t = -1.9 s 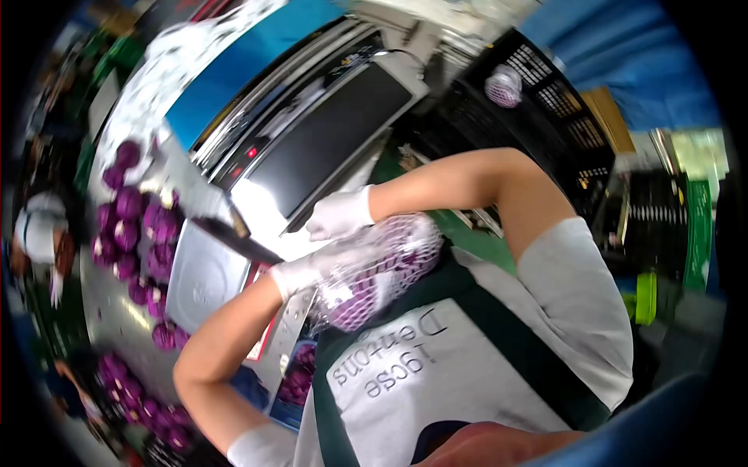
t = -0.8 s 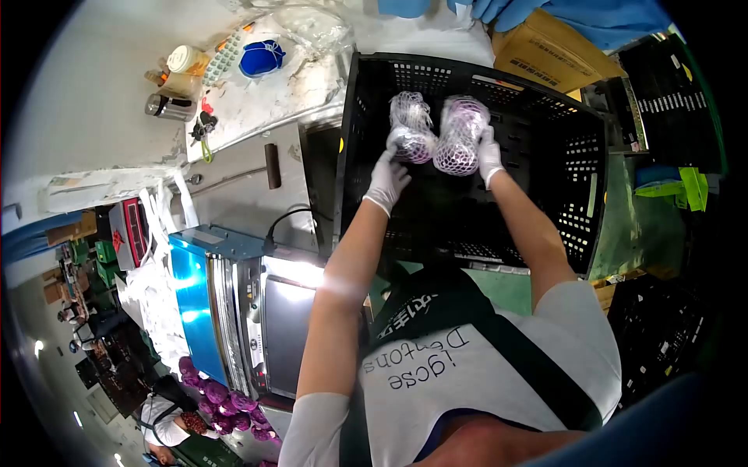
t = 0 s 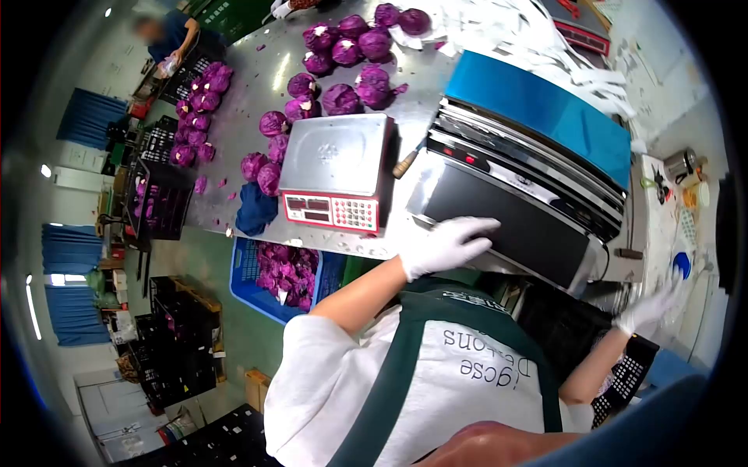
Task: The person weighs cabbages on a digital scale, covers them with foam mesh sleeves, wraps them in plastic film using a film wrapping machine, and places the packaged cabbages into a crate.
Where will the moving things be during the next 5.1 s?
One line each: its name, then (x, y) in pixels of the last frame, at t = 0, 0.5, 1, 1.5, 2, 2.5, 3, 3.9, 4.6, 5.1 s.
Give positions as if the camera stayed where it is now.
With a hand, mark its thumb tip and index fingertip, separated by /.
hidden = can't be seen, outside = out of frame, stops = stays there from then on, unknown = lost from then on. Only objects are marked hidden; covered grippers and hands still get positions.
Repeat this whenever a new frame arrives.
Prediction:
red cabbage: (340, 100) (340, 100) (340, 100) (340, 100) (324, 91) (309, 136) stops
red cabbage: (387, 16) (387, 16) (389, 18) (393, 21) (401, 114) (375, 152) (390, 162) (419, 82) (426, 91) (426, 91)
red cabbage: (320, 36) (320, 36) (334, 54) (348, 74) (332, 80) stops
left hand: (486, 245)/(495, 224) (302, 62)/(289, 50) unknown
right hand: (661, 283)/(671, 274) (358, 43)/(359, 23) unknown

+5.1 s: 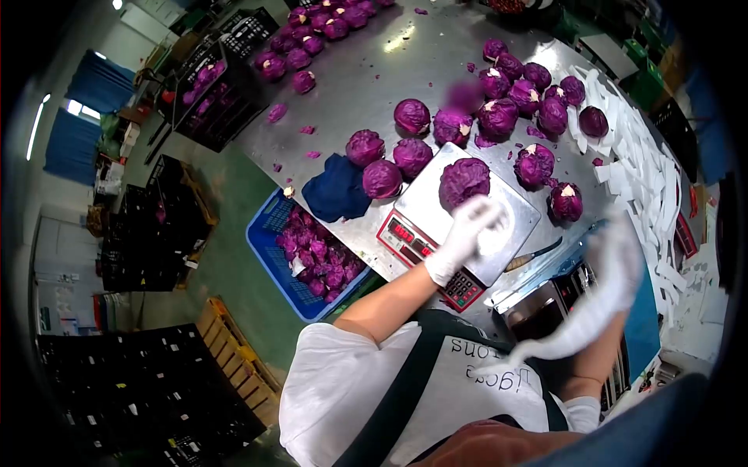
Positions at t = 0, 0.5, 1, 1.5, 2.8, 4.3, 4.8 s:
red cabbage: (464, 184) (464, 184) (464, 184) (469, 179) (599, 350) (642, 317) (554, 377)
white foam mesh sleeve: (584, 318) (509, 346) (460, 310) (469, 177) (610, 349) (645, 320) (560, 380)
clear plastic film sheet: hidden hidden hidden hidden hidden (630, 330) (578, 375)
left hand: (498, 213)/(501, 214) (477, 285)/(482, 279) (463, 275)/(480, 282) (432, 171)/(438, 168) (614, 317)/(620, 323) (633, 323)/(647, 296) (555, 358)/(538, 373)
right hand: (609, 235)/(596, 215) (482, 282)/(489, 268) (515, 293)/(498, 287) (494, 166)/(496, 156) (631, 367)/(632, 347) (638, 344)/(651, 327) (569, 401)/(562, 396)

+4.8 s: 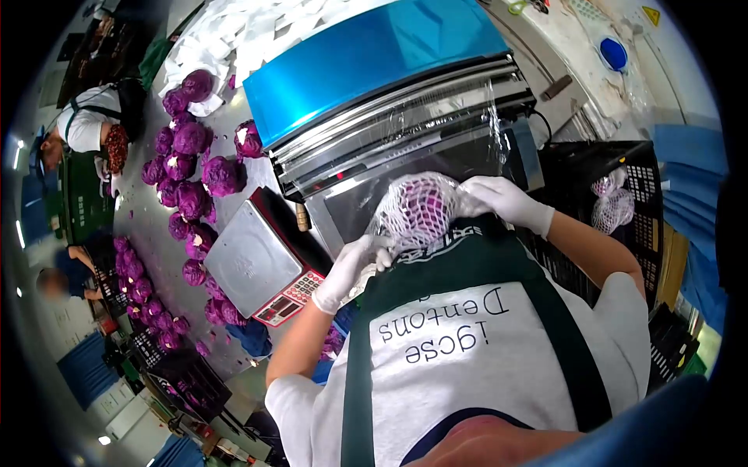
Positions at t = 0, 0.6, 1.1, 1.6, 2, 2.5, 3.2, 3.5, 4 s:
red cabbage: (420, 211) (424, 241) (443, 261) (590, 262) hidden hidden hidden hidden hidden
red cabbage: (201, 241) (201, 241) (201, 241) (201, 241) (201, 241) (201, 241) (196, 236) (180, 251) (236, 277)
white foam mesh sleeve: (420, 211) (422, 239) (438, 259) (589, 259) hidden hidden hidden hidden hidden
clear plastic film sheet: (427, 175) (430, 228) (438, 256) (589, 259) hidden hidden hidden hidden hidden
left hand: (367, 233)/(394, 247) (356, 252)/(353, 267) (414, 234)/(414, 220) (581, 299)/(595, 288) (327, 255)/(323, 241) (230, 310)/(222, 319) (200, 240)/(185, 244) (188, 254)/(167, 251) (247, 288)/(212, 278)
right hand: (468, 191)/(460, 198) (500, 215)/(499, 231) (442, 233)/(434, 244) (554, 209)/(548, 194) (593, 167)/(598, 161) (588, 146)/(597, 138) (291, 166)/(279, 145) (212, 121)/(210, 118) (200, 103)/(194, 104)

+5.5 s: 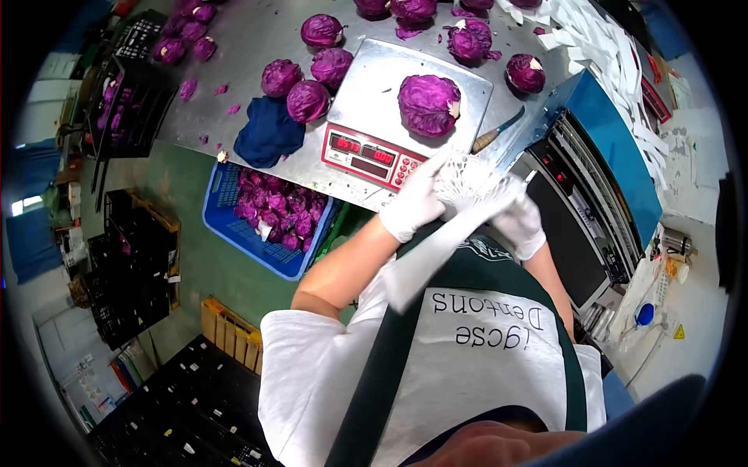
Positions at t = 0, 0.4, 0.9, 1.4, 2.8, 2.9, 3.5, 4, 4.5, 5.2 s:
red cabbage: (429, 105) (430, 104) (434, 176) (464, 197) (644, 167) (646, 168) (648, 177) stops
white foam mesh sleeve: (458, 222) (434, 104) (425, 178) (464, 198) (644, 172) (646, 173) (642, 178) (649, 180) stops
left hand: (454, 161)/(469, 162) (414, 103)/(407, 93) (378, 144)/(419, 150) (435, 147)/(454, 143) (635, 128)/(628, 116) (639, 134)/(638, 129) (613, 163)/(607, 153) (622, 87)/(613, 70) (639, 150)/(638, 148) (635, 177)/(624, 153)
right hand: (520, 193)/(488, 169) (468, 106)/(470, 92) (467, 166)/(456, 149) (484, 189)/(466, 176) (654, 174)/(647, 160) stops

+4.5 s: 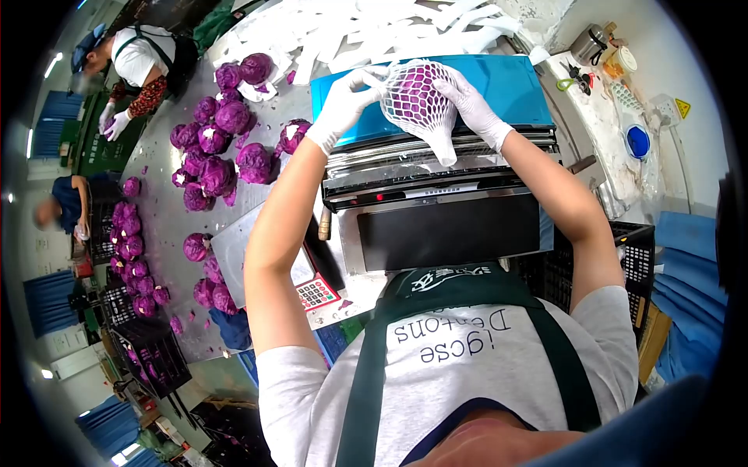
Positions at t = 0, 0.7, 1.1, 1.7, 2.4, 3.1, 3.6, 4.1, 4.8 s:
red cabbage: (417, 96) (416, 96) (416, 97) (415, 98) (419, 87) (419, 87) (420, 94) (437, 246) (441, 287)
white foam mesh sleeve: (420, 103) (420, 104) (417, 105) (415, 105) (419, 87) (419, 87) (420, 91) (437, 246) (441, 287)
clear plastic film sheet: hidden hidden hidden hidden hidden (427, 111) (421, 106) (439, 221) (443, 280)
left hand: (384, 91)/(385, 89) (411, 118)/(387, 109) (388, 106)/(383, 110) (353, 94)/(360, 90) (358, 143)/(371, 123) (310, 109)/(315, 99) (409, 124)/(400, 104) (408, 254)/(417, 271) (378, 280)/(383, 289)
right hand: (435, 81)/(430, 69) (432, 81)/(427, 67) (433, 81)/(428, 67) (430, 80)/(429, 66) (486, 113)/(473, 99) (545, 85)/(532, 83) (459, 125)/(453, 94) (473, 237)/(467, 246) (500, 274)/(498, 284)

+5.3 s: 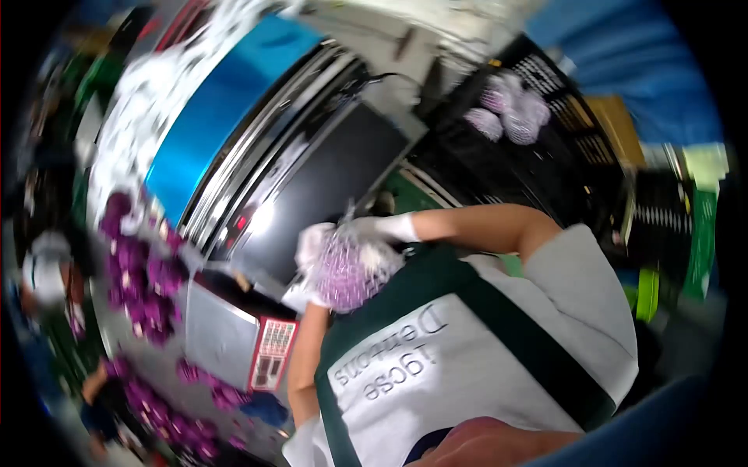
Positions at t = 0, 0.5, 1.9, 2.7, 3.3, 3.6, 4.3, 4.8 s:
red cabbage: hidden hidden (152, 302) (147, 299) (153, 306) (161, 345) (209, 376) (209, 376)
red cabbage: (349, 270) (421, 189) hidden hidden hidden hidden hidden hidden
white foam mesh sleeve: (349, 270) (421, 189) hidden hidden hidden hidden hidden hidden
white foam mesh sleeve: hidden hidden hidden (122, 170) (102, 136) (235, 245) (299, 350) (252, 322)
clear plastic film sheet: (349, 264) (415, 193) hidden hidden hidden hidden hidden hidden
left hand: (335, 241)/(337, 226) (380, 152)/(429, 165) (148, 311)/(148, 317) (126, 313)/(128, 319) (140, 307)/(144, 315) (158, 349)/(145, 346) (240, 350)/(230, 336) (229, 370)/(224, 362)
right hand: (345, 245)/(340, 246) (454, 179)/(433, 145) (138, 180)/(138, 175) (111, 172)/(108, 164) (73, 126)/(77, 124) (157, 196)/(164, 202) (233, 333)/(224, 334) (259, 331)/(264, 337)

